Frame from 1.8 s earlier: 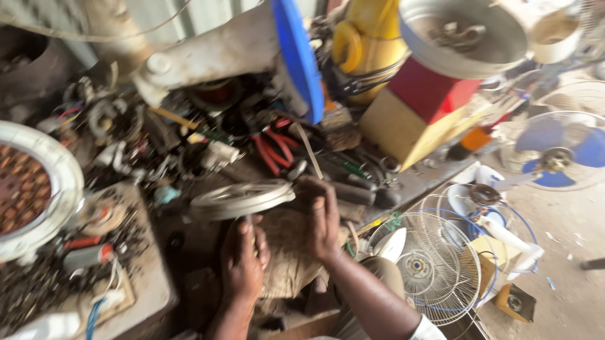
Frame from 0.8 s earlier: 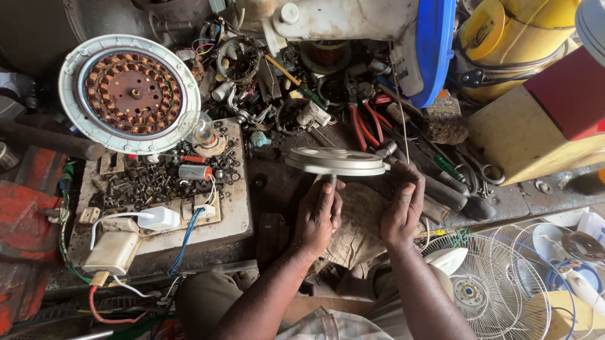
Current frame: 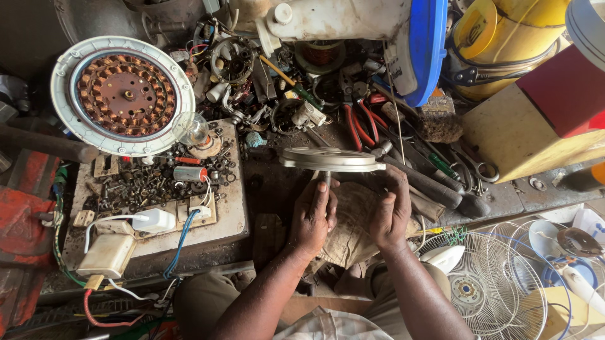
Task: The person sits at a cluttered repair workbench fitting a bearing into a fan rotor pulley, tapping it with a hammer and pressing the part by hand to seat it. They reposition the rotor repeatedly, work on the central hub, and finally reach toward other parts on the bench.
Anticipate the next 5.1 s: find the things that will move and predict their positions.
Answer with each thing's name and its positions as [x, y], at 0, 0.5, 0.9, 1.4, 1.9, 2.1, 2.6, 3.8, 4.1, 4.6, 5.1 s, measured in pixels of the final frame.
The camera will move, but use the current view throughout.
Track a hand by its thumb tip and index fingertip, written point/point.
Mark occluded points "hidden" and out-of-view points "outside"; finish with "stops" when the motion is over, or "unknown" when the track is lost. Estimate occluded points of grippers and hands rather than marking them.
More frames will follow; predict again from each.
right hand: [389, 199]/[382, 170] [381, 200]/[398, 165] [356, 212]/[380, 171] [376, 195]/[391, 162] [364, 202]/[392, 165] [353, 203]/[382, 168] [368, 193]/[396, 161] [348, 195]/[378, 167] [369, 187]/[386, 164] [370, 189]/[390, 162] [371, 190]/[391, 164]

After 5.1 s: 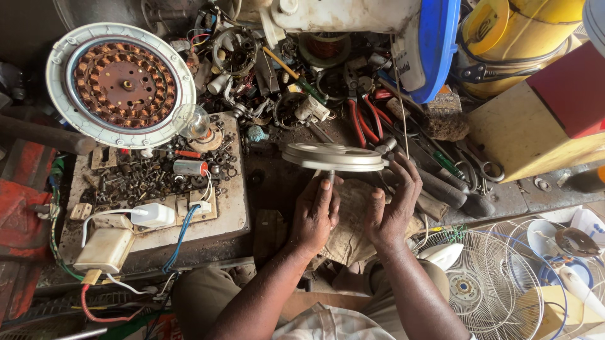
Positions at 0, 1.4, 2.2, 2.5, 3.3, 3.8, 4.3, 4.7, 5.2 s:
right hand: [375, 188]/[396, 161] [374, 190]/[401, 161] [362, 195]/[389, 162] [361, 195]/[389, 164] [337, 194]/[355, 159] [381, 190]/[401, 160] [380, 196]/[400, 161] [415, 187]/[421, 154] [407, 190]/[413, 160]

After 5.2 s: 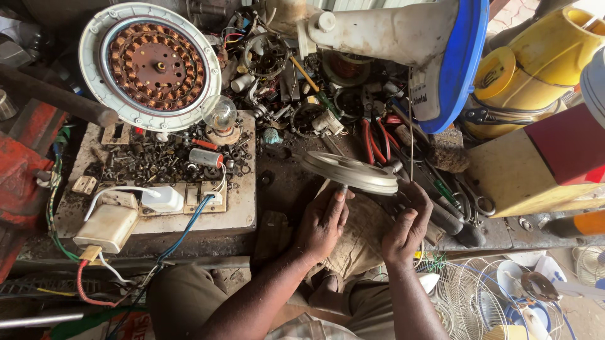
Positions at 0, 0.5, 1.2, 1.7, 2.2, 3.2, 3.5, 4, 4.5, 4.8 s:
round metal fan rotor cover: [350, 173] [349, 173] [356, 173] [357, 174] [369, 172] [368, 160] [369, 161] [379, 166] [380, 169] [391, 177]
short steel shaft: [343, 193] [343, 192] [346, 192] [348, 191] [359, 181] [362, 171] [363, 169] [367, 176] [369, 178] [366, 183]
left hand: [342, 194]/[354, 201] [341, 194]/[353, 201] [342, 194]/[354, 203] [345, 197]/[355, 202] [353, 193]/[361, 194] [359, 175]/[369, 181] [360, 175]/[369, 182] [363, 180]/[372, 187] [369, 185]/[378, 194] [366, 188]/[375, 196]
right hand: [410, 214]/[416, 186] [407, 215]/[413, 187] [406, 214]/[413, 187] [409, 216]/[414, 188] [327, 293]/[348, 270] [273, 171]/[256, 160] [272, 168]/[271, 162] [249, 162]/[256, 154] [192, 168]/[199, 168] [249, 202]/[249, 187]

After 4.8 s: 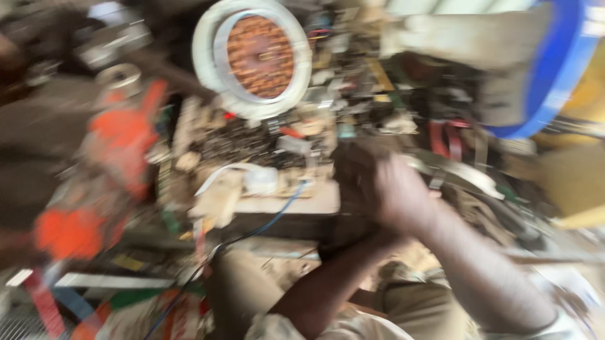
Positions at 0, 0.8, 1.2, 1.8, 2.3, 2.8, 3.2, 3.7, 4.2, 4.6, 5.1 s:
round metal fan rotor cover: [463, 179] [422, 167] [410, 165] [407, 167] [426, 173] [420, 172] [448, 179] [426, 221] [421, 215] stops
short steel shaft: [436, 184] [412, 183] [400, 183] [401, 189] [406, 190] [404, 188] [448, 182] [437, 191] [431, 198] stops
left hand: [436, 189]/[443, 197] [420, 200]/[425, 188] [399, 184]/[403, 196] [399, 188]/[407, 196] [407, 193]/[411, 196] [407, 194]/[410, 195] [436, 187]/[428, 189] [436, 211]/[435, 198] [429, 204]/[436, 184] [438, 209]/[426, 192] [438, 210]/[425, 190]
right hand: [345, 190]/[344, 176] [431, 214]/[444, 183] [492, 231]/[508, 203] [464, 201]/[478, 187] [458, 218]/[493, 191] [445, 209]/[471, 185] [453, 237]/[475, 201] [460, 202]/[462, 198] [450, 203]/[455, 197] stops

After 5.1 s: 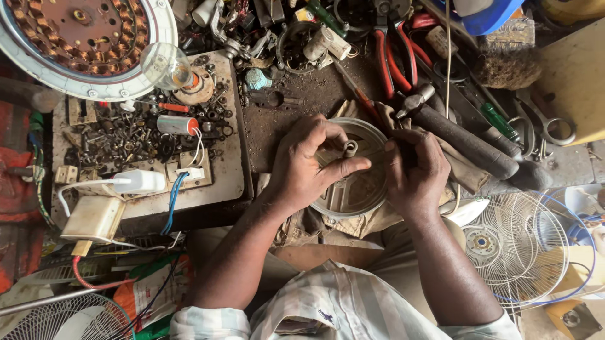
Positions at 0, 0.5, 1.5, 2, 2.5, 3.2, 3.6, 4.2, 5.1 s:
round metal fan rotor cover: [348, 168] [343, 169] hidden hidden [312, 122] [346, 169] [351, 170] [357, 171] [354, 156]
short steel shaft: [349, 151] [349, 149] hidden hidden hidden [345, 157] [352, 154] [365, 153] [361, 124]
ball-peen hammer: [458, 136] [458, 136] [458, 136] [458, 136] [458, 136] [458, 136] [448, 125] [421, 190] [414, 181]
left hand: [365, 163]/[345, 142] [353, 165]/[357, 141] unknown

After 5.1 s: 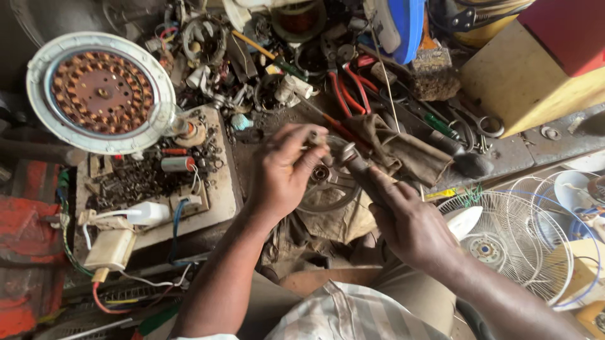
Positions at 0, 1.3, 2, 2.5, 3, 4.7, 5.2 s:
round metal fan rotor cover: [324, 177] [324, 177] [324, 177] [324, 172] [325, 173] [319, 166] [317, 169]
short steel shaft: [316, 143] hidden [323, 87] stops
ball-peen hammer: [372, 184] [403, 116] [413, 120] [413, 118] [408, 122] hidden [401, 115]
left hand: [327, 145]/[326, 129] [348, 83]/[351, 74] [328, 123]/[334, 105] [315, 197]/[295, 166] [324, 204]/[300, 175] [323, 190]/[298, 168] [320, 194]/[294, 168]
right hand: [378, 212]/[380, 169] [407, 132]/[416, 117] [404, 140]/[417, 117] [405, 146]/[416, 123] [421, 150]/[423, 136] unknown

